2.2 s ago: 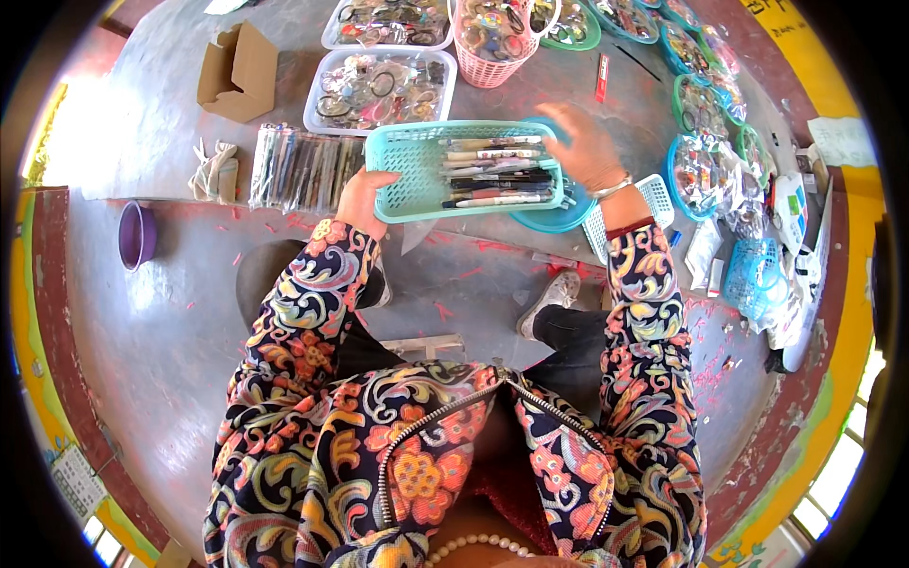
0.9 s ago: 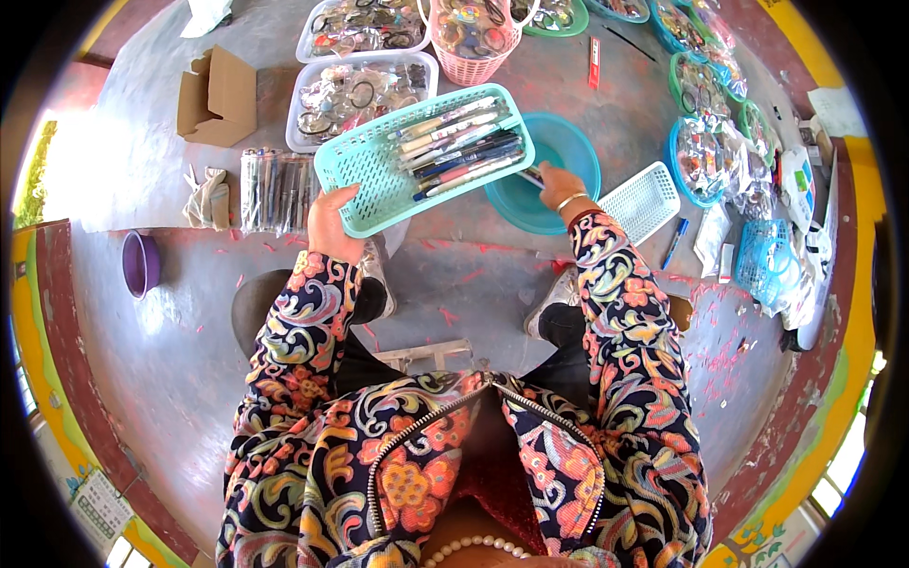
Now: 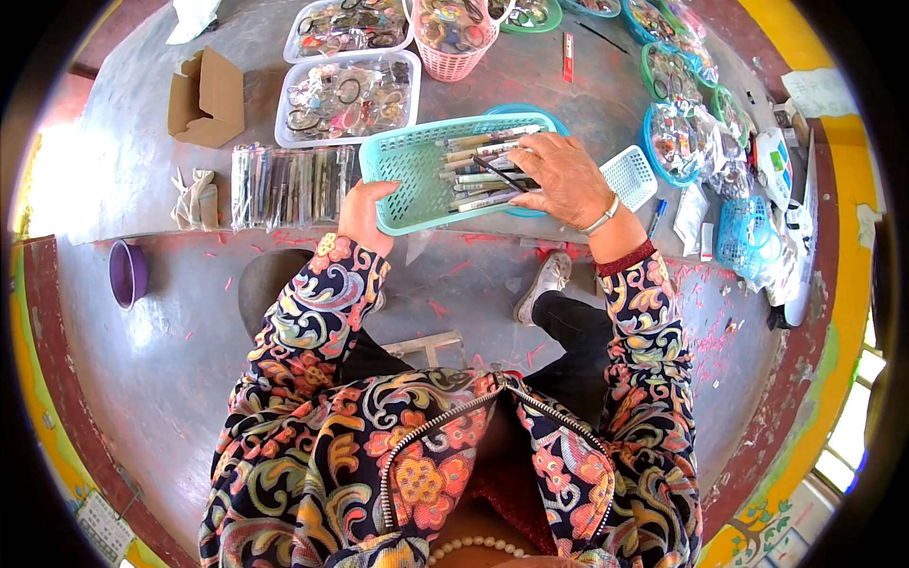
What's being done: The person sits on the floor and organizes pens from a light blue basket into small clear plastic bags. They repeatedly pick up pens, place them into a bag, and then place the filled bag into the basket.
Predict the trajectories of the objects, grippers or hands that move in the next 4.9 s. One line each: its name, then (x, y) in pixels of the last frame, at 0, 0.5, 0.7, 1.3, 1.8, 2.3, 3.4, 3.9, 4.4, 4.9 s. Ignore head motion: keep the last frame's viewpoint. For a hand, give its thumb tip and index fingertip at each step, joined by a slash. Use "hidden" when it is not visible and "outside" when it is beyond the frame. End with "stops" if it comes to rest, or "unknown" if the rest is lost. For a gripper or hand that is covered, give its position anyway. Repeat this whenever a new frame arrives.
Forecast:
light blue perforated basket: (457, 172) (481, 184) (491, 195) (505, 288) (481, 410) (501, 426) (463, 509) stops
clear zip bag: hidden hidden hidden hidden hidden (244, 297) (451, 442) (481, 439) (480, 428) (445, 417)
thin black pen: (500, 173) (501, 186) (509, 191) hidden hidden hidden hidden hidden hidden hidden
left hand: (389, 180)/(398, 170) (406, 183)/(416, 175) (418, 190)/(429, 177) (394, 253)/(406, 238) (363, 339)/(378, 323) (168, 349)/(163, 310) (345, 450)/(368, 416) (438, 467)/(445, 445) (451, 459)/(450, 447) (385, 419)/(376, 423)
right hand: (521, 196)/(511, 154) (533, 189)/(525, 178) (537, 187)/(530, 175) (594, 292)/(581, 262) (571, 386)/(555, 365) (578, 383)/(562, 356) (598, 386)/(600, 379) (494, 451)/(488, 443) (454, 462)/(468, 457) (491, 418)/(506, 418)

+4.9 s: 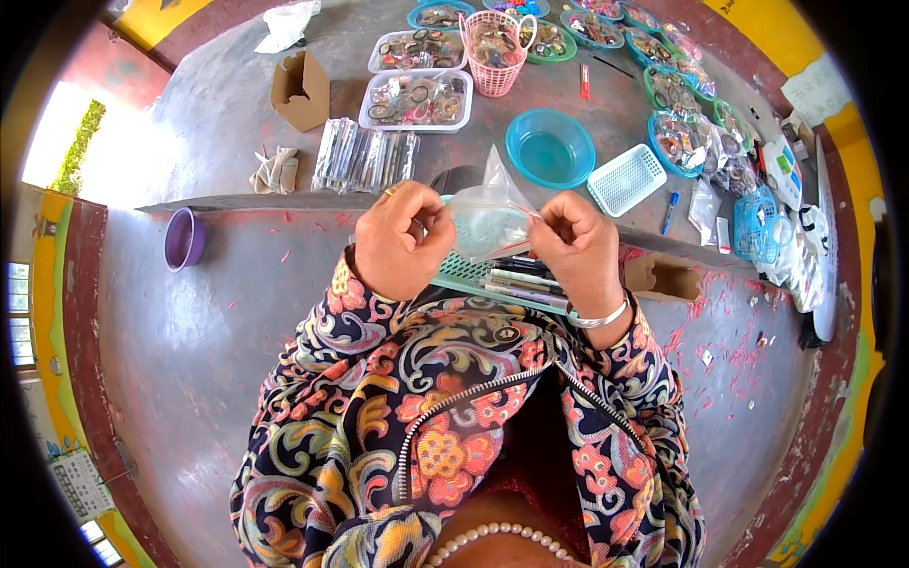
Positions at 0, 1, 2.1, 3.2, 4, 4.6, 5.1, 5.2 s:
clear zip bag: (491, 213) (484, 219) (471, 226) (477, 230) (481, 235) (489, 234) (458, 239) (455, 235)
dark blue pen: hidden hidden (534, 248) (551, 257) (611, 215) (531, 235) (459, 235) (463, 230)
left hand: (445, 212)/(437, 210) (455, 220)/(445, 210) (446, 214)/(435, 214) (452, 222)/(441, 220) (455, 226)/(446, 224) (463, 230)/(456, 224) (463, 205)/(467, 210) (455, 206)/(465, 204)
right hand: (527, 224)/(540, 231) (524, 235)/(520, 212) (553, 210)/(552, 192) (594, 264)/(594, 254) (645, 242)/(630, 240) (574, 248)/(575, 221) (477, 244)/(469, 225) (475, 239)/(469, 220)

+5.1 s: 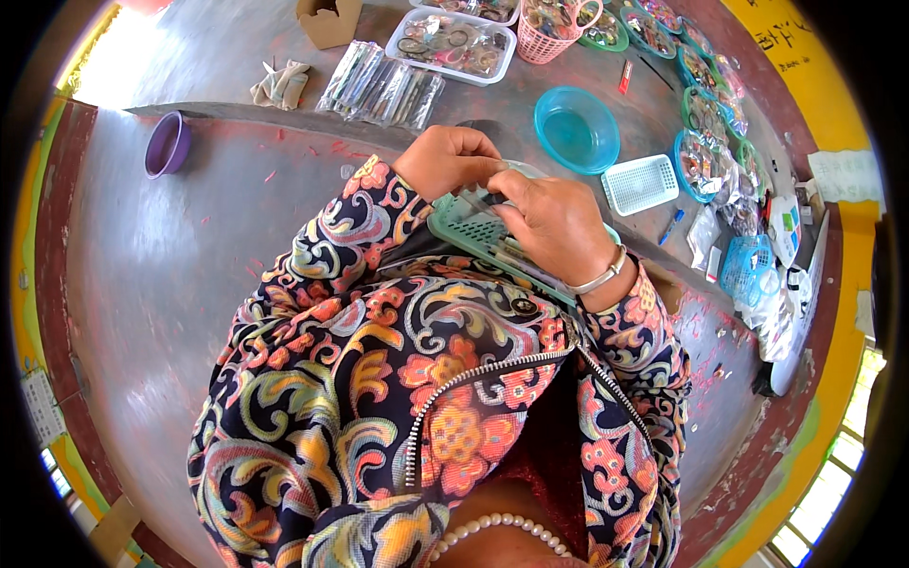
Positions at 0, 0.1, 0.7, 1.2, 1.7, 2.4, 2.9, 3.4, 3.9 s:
clear zip bag: (483, 199) (480, 194) (476, 194) (496, 189) (508, 192) (504, 185) (498, 186) (511, 202) (511, 204)
pale green-white pen: hidden hidden hidden hidden (552, 255) (564, 261) (600, 234) (616, 227) (543, 196)
left hand: (497, 164)/(498, 171) (489, 164)/(497, 164) (480, 216)/(491, 194) (487, 212)/(496, 196) (482, 201)/(490, 193) (474, 196)/(487, 178) (471, 194)/(480, 179) (486, 213)/(505, 191) (484, 220)/(505, 188)
right hand: (503, 210)/(502, 188) (503, 204)/(502, 183) (489, 199)/(486, 181) (519, 213)/(514, 195) (596, 278)/(596, 267) (604, 278)/(607, 272) (654, 254)/(641, 254) (690, 247)/(685, 230) (572, 203)/(574, 183)

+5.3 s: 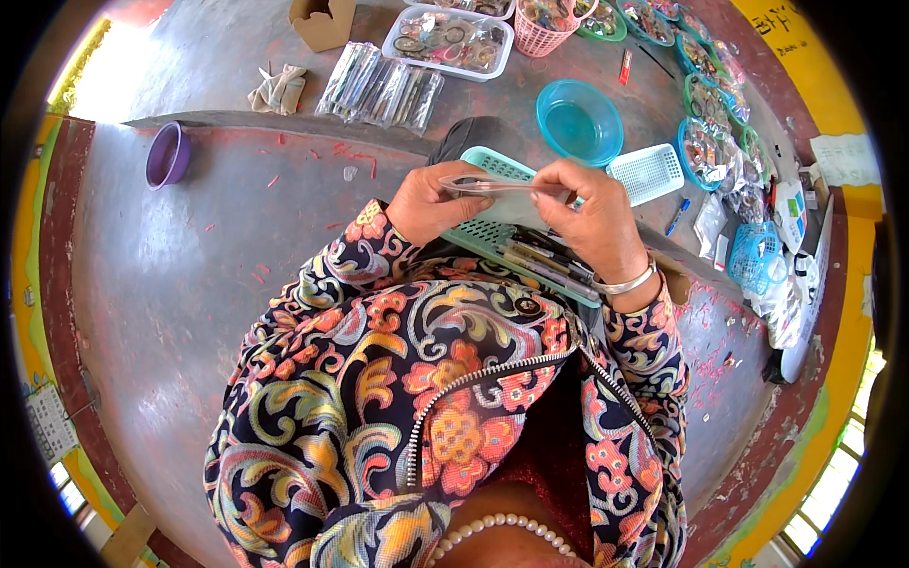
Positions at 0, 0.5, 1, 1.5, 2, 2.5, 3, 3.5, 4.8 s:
clear zip bag: (504, 199) (502, 184) (507, 180) (496, 180) (495, 182) (490, 178) (493, 182) (490, 178) (523, 212)
pale green-white pen: (480, 186) (467, 173) (455, 160) (440, 166) (442, 165) (437, 163) (439, 165) (436, 166) hidden
black and gold pen: hidden hidden hidden (556, 266) (554, 268) (624, 247) (624, 233) (650, 232) (548, 187)
left hand: (483, 204)/(491, 187) (471, 182)/(479, 164) (472, 179)/(482, 161) (462, 183)/(475, 164) (462, 180)/(475, 162) (460, 178)/(472, 160) (459, 180)/(473, 164) (458, 180)/(473, 162) (485, 210)/(499, 185)
right hand: (536, 202)/(540, 188) (532, 168)/(530, 163) (590, 165)/(586, 161) (612, 263)/(615, 251) (591, 291)/(597, 280) (639, 268)/(629, 264) (649, 268)/(638, 260) (655, 267)/(673, 259) (600, 189)/(592, 159)

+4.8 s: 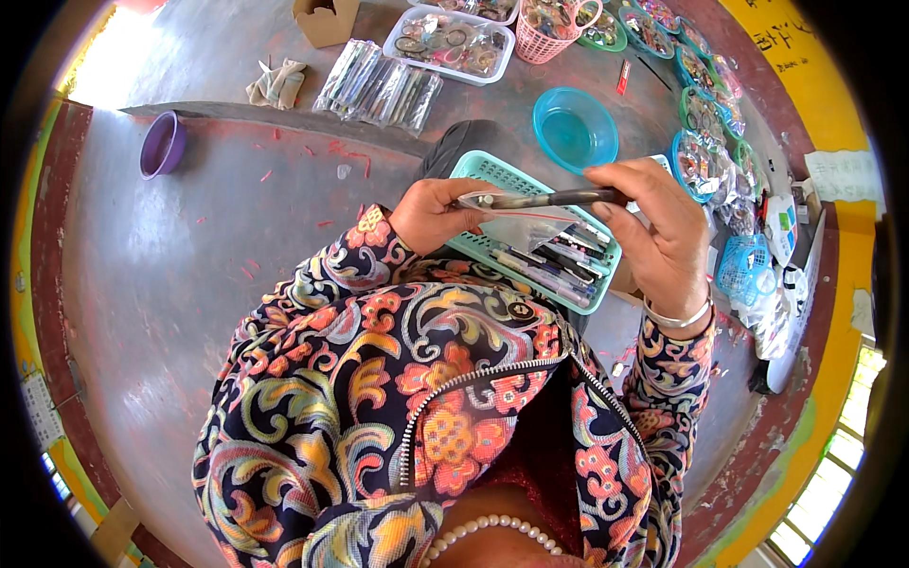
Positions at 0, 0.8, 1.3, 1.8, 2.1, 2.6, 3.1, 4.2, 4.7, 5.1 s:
clear zip bag: (520, 220) (471, 200) (499, 206) (503, 187) (504, 190) (504, 191) (499, 189) (512, 217) stops
black and gold pen: (551, 199) (476, 198) (478, 192) (459, 176) (462, 176) (461, 176) (456, 177) hidden hidden hidden
pale pink pen: (540, 277) (540, 277) (540, 277) (540, 277) (537, 277) (548, 275) (593, 237) (581, 214) (564, 190) (546, 195)
left hand: (483, 217)/(497, 192) (484, 214)/(496, 182) (485, 210)/(503, 190) (477, 191)/(490, 177) (478, 194)/(492, 178) (476, 192)/(489, 177) (475, 192)/(486, 180) (492, 220)/(508, 193) (496, 217)/(514, 190) (501, 224)/(521, 194)
right hand: (601, 203)/(596, 174) (495, 204)/(495, 188) (535, 202)/(540, 188) (580, 256)/(581, 249) (579, 305)/(585, 300) (586, 302)/(588, 292) (626, 266)/(606, 268) (619, 228)/(637, 208) (593, 184)/(597, 171) (568, 184)/(578, 181)

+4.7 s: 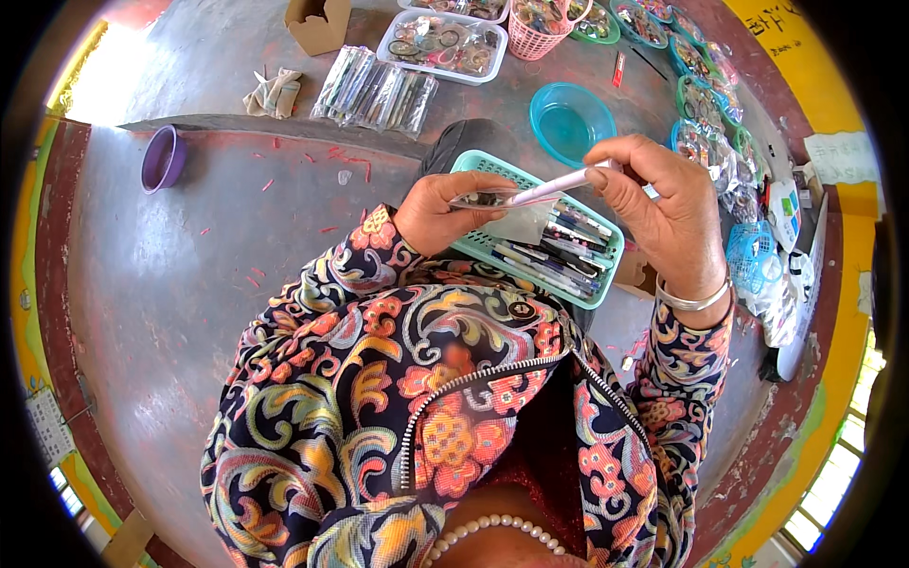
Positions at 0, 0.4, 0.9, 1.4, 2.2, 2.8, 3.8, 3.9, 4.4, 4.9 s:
clear zip bag: (511, 213) (509, 215) (505, 213) (503, 203) (499, 186) (498, 201) (516, 213) (517, 211) (514, 206) (509, 202)
pale pink pen: (560, 185) (543, 190) (527, 198) (503, 192) (486, 175) (487, 202) (485, 211) (485, 213) (481, 202) (477, 199)
left hand: (495, 215)/(512, 187) (500, 222)/(519, 191) (501, 223)/(511, 195) (492, 208)/(504, 185) (479, 197)/(492, 170) (492, 218)/(498, 177) (498, 226)/(509, 191) (496, 227)/(509, 199) (492, 219)/(508, 183) (496, 218)/(504, 176)
right hand: (588, 177)/(591, 163) (563, 178)/(573, 175) (534, 198)/(547, 187) (529, 197)/(541, 167) (545, 182)/(550, 178) (552, 208)/(552, 200) (567, 219)/(570, 209) (570, 217)/(572, 208) (607, 253)/(610, 243) (592, 283)/(600, 272)

